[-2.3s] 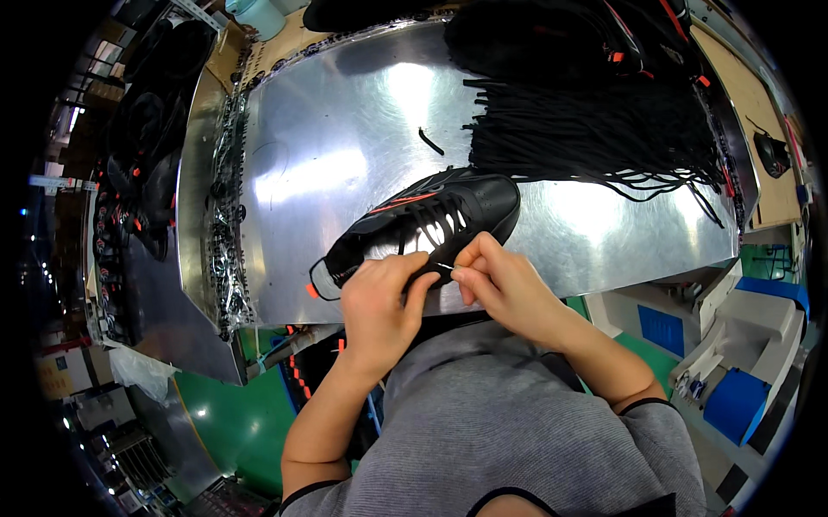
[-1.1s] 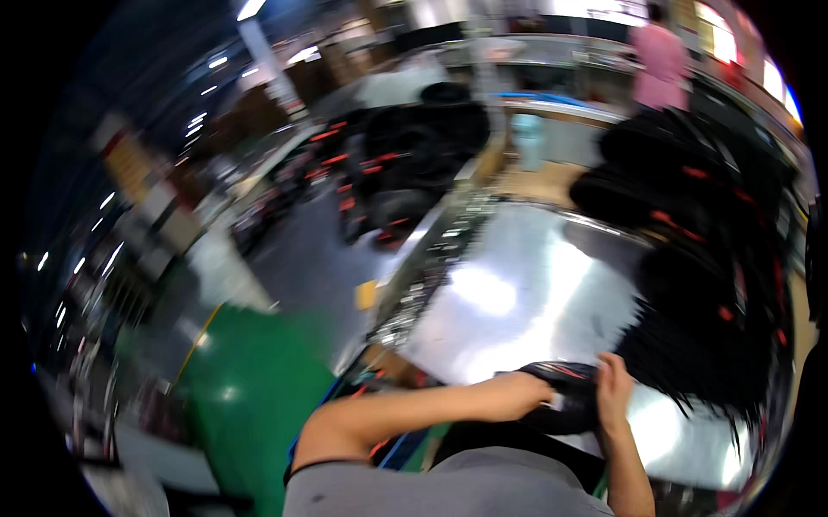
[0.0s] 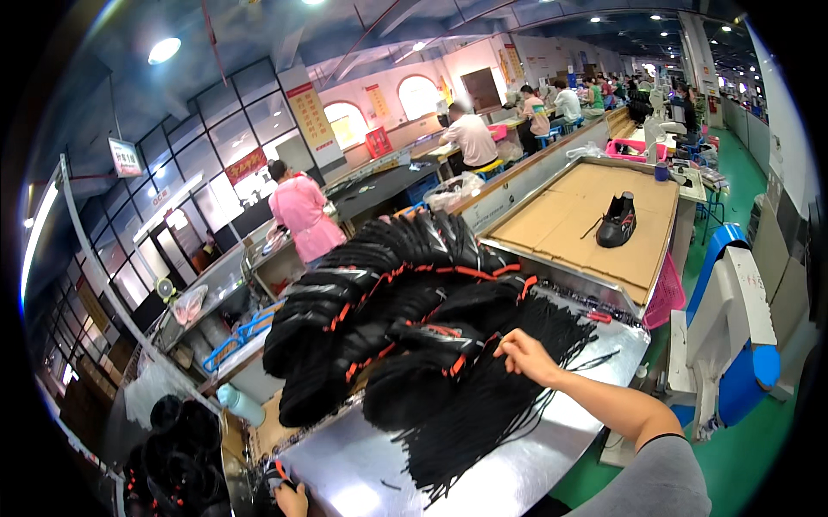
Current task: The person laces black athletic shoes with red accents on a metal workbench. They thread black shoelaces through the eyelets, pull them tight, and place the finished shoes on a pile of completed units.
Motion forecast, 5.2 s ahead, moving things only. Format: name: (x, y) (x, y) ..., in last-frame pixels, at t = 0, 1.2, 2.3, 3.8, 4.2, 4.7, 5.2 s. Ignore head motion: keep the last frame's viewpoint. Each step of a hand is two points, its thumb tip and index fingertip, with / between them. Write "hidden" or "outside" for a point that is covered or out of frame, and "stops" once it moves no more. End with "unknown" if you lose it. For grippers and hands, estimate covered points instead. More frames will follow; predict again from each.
stack of black shoe uppers: (427, 359) (392, 382) (347, 451) (340, 461) stops
black shoe upper with red accents: hidden hidden (355, 499) outside outside outside outside
small metal lacing awl: hidden hidden (438, 458) outside outside outside (435, 507)
left hand: (292, 486)/(274, 479) (370, 384)/(376, 362) outside outside outside outside outside
right hand: (503, 346)/(503, 346) (463, 332)/(462, 317) (440, 463)/(436, 456) outside outside outside outside

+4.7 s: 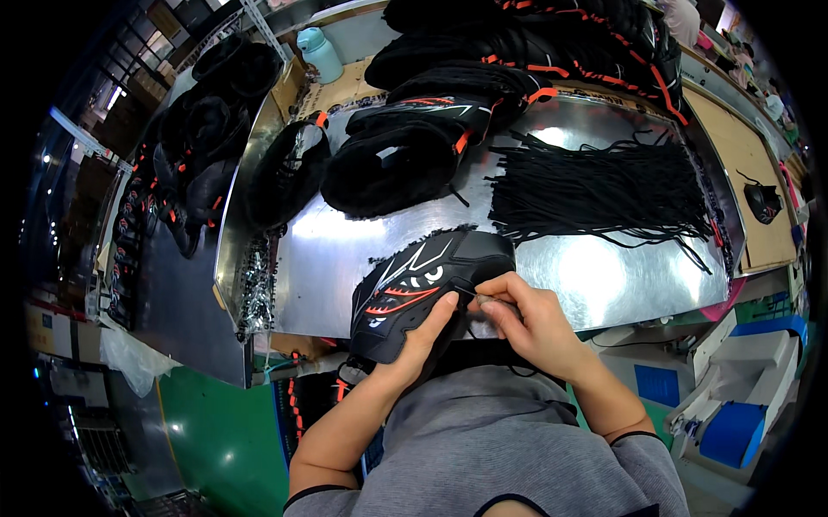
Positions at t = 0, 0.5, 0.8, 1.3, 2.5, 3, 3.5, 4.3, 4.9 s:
black shoe upper with red accents: (422, 288) (426, 303) (412, 267) (423, 244) (449, 277) (453, 276) (442, 277) (451, 275) (428, 279)
black shoelace: (468, 300) (455, 308) (449, 312) (468, 291) (478, 260) (514, 241) (480, 253) (473, 254) (540, 313)
small metal lacing awl: (489, 300) (515, 252) (528, 227) hidden (498, 257) (559, 224) (501, 248) (482, 290) (576, 227)
left hand: (448, 295)/(451, 289) (472, 303)/(468, 288) (414, 262)/(440, 266) (422, 293)/(428, 273) (464, 276)/(453, 271) (465, 264)/(456, 270) (473, 285)/(455, 281) (471, 285)/(462, 275) (427, 327)/(446, 316)
right hand: (486, 304)/(483, 294) (472, 296)/(479, 280) (506, 260)/(511, 228) (479, 270)/(483, 276) (472, 253)/(468, 247) (520, 224)/(512, 224) (476, 238)/(475, 243) (483, 291)/(492, 281) (548, 243)/(554, 237)

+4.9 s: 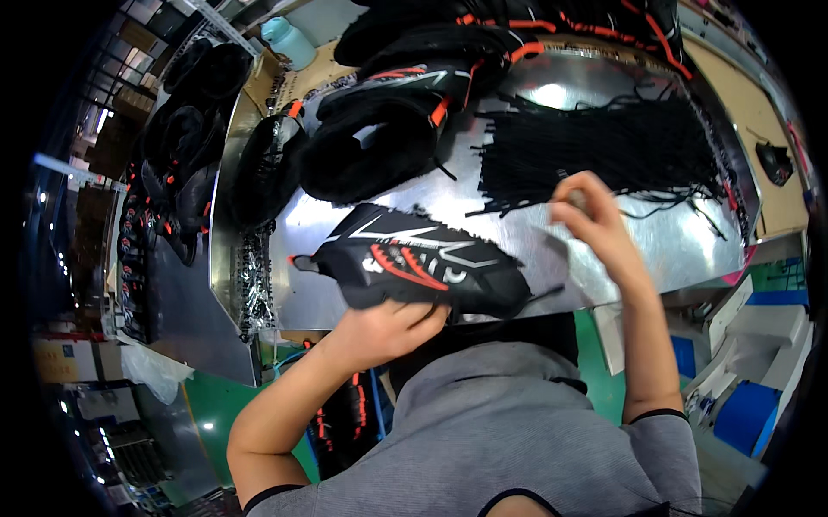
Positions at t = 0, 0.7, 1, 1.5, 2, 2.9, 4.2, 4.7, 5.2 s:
black shoe upper with red accents: (417, 265) (425, 238) (415, 247) (433, 254) (455, 241) (449, 240) (455, 254) (452, 270) (454, 274)
black shoelace: (541, 295) (441, 238) (444, 255) (373, 243) (452, 238) (452, 244) (472, 266) (487, 271) (487, 297)
small metal lacing awl: (576, 198) (514, 233) (520, 235) (531, 238) (546, 228) (548, 231) (492, 263) (502, 272) (496, 249)
left hand: (420, 317)/(438, 303) (437, 229)/(438, 224) (451, 244)/(452, 242) (272, 215)/(273, 212) (388, 258)/(392, 256) (426, 291)/(429, 290) (462, 260)/(456, 264) (457, 275)/(443, 279) (461, 284)/(454, 276)
right hand: (545, 217)/(552, 210) (478, 242)/(498, 230) (466, 255)/(483, 248) (496, 250)/(516, 235) (519, 234)/(543, 220) (528, 223)/(520, 234) (477, 270)/(493, 239) (493, 284)/(504, 264) (495, 290)/(502, 281)

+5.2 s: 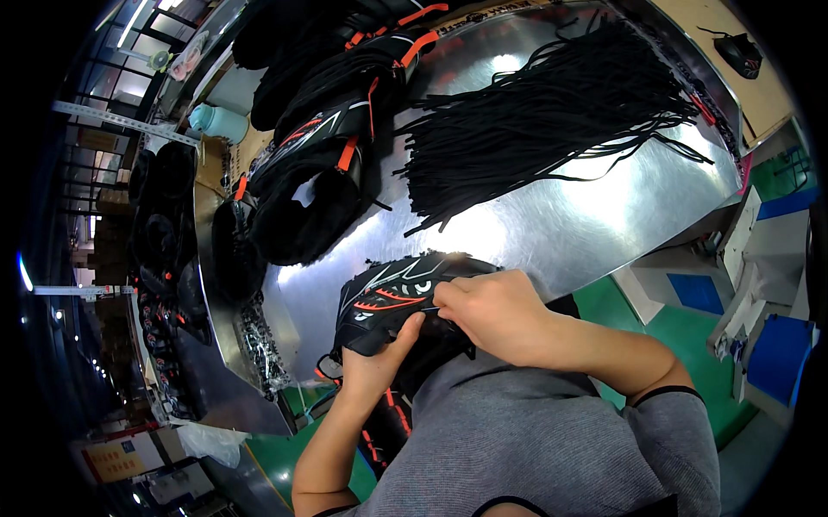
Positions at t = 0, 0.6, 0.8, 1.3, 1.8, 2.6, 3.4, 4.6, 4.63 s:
black shoe upper with red accents: (408, 308) (394, 296) (394, 289) (393, 297) (378, 308) (390, 313) (381, 303) stops
black shoelace: (440, 323) (423, 294) (426, 287) (304, 325) (400, 316) (309, 347) (413, 297) (410, 310) (402, 310)
small metal lacing awl: (435, 275) (420, 251) (418, 255) (414, 264) (409, 272) (423, 248) (417, 229) (434, 293) (416, 306)
left hand: (415, 315)/(410, 308) (393, 290)/(400, 305) (405, 284)/(400, 287) (125, 413)/(131, 418) (392, 335)/(387, 333) (216, 435)/(219, 428) (392, 334)/(387, 334) (396, 339)/(391, 337) (399, 340)/(394, 338)
right hand: (446, 314)/(451, 304) (432, 257)/(432, 251) (419, 257)/(417, 247) (416, 243)/(420, 237) (402, 289)/(405, 272) (410, 260)/(419, 255) (416, 239)/(414, 231) (426, 325)/(422, 311) (415, 330)/(407, 316)

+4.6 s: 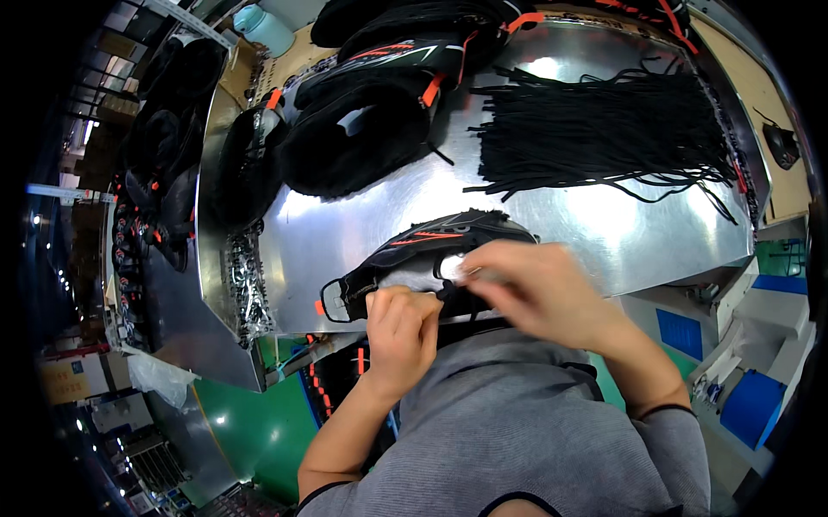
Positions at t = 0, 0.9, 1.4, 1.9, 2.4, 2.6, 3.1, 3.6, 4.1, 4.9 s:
black shoe upper with red accents: (427, 265) (416, 280) (417, 278) (415, 278) (438, 257) (445, 259) (450, 255) (439, 240) (426, 225) (424, 244)
black shoelace: (446, 274) (443, 267) (450, 291) (452, 302) (460, 269) (461, 270) (469, 257) (475, 249) (451, 232) (467, 228)
small metal lacing awl: (481, 273) (467, 235) (467, 277) (488, 248) (509, 218) hidden hidden hidden (497, 261) (497, 231)
left hand: (431, 306)/(434, 303) (431, 286)/(401, 250) (433, 287)/(412, 278) (431, 297)/(419, 282) (418, 273)/(395, 241) (431, 258)/(405, 230) (393, 280)/(377, 243) (437, 267)/(429, 259) (443, 274)/(444, 267) (453, 269)/(435, 252)
right hand: (472, 299)/(467, 281) (439, 254)/(430, 248) (467, 285)/(475, 270) (454, 290)/(458, 262) (503, 238)/(501, 225) (496, 239)/(497, 225) (488, 209)/(492, 196) (502, 323)/(516, 320) (470, 280)/(471, 283) (468, 233)/(471, 218)

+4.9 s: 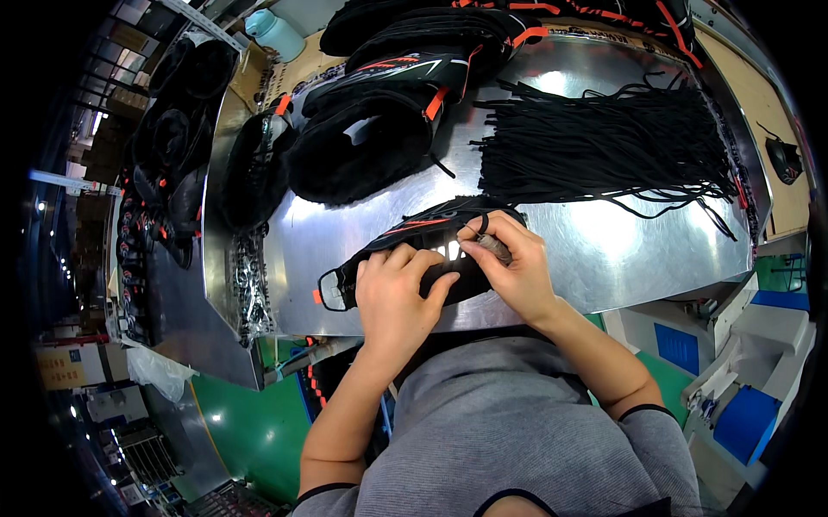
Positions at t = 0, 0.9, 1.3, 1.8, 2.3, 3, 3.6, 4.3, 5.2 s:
black shoe upper with red accents: (422, 255) (427, 252) (426, 262) (422, 275) (430, 280) (418, 278) (419, 275) (422, 278) (438, 260)
black shoelace: (463, 240) (456, 254) (449, 282) (429, 293) (460, 297) (462, 278) (453, 287) (460, 291) (454, 263)
small metal lacing awl: (492, 244) hidden hidden (452, 281) (459, 273) (470, 261) (467, 269) (464, 277) hidden
left hand: (449, 279)/(432, 262) (449, 285)/(438, 279) (434, 305)/(435, 298) (429, 309)/(432, 303) (432, 295)/(417, 254) (444, 281)/(411, 269) (439, 289)/(411, 268) (443, 285)/(411, 266) (432, 257)/(388, 212)
right hand: (464, 246)/(467, 231) (459, 274)/(471, 260) (525, 290)/(516, 264) (443, 289)/(441, 272) (486, 312)/(479, 304) (468, 271)/(470, 253) (454, 280)/(458, 256) (473, 280)/(478, 258) (490, 241)/(488, 229)

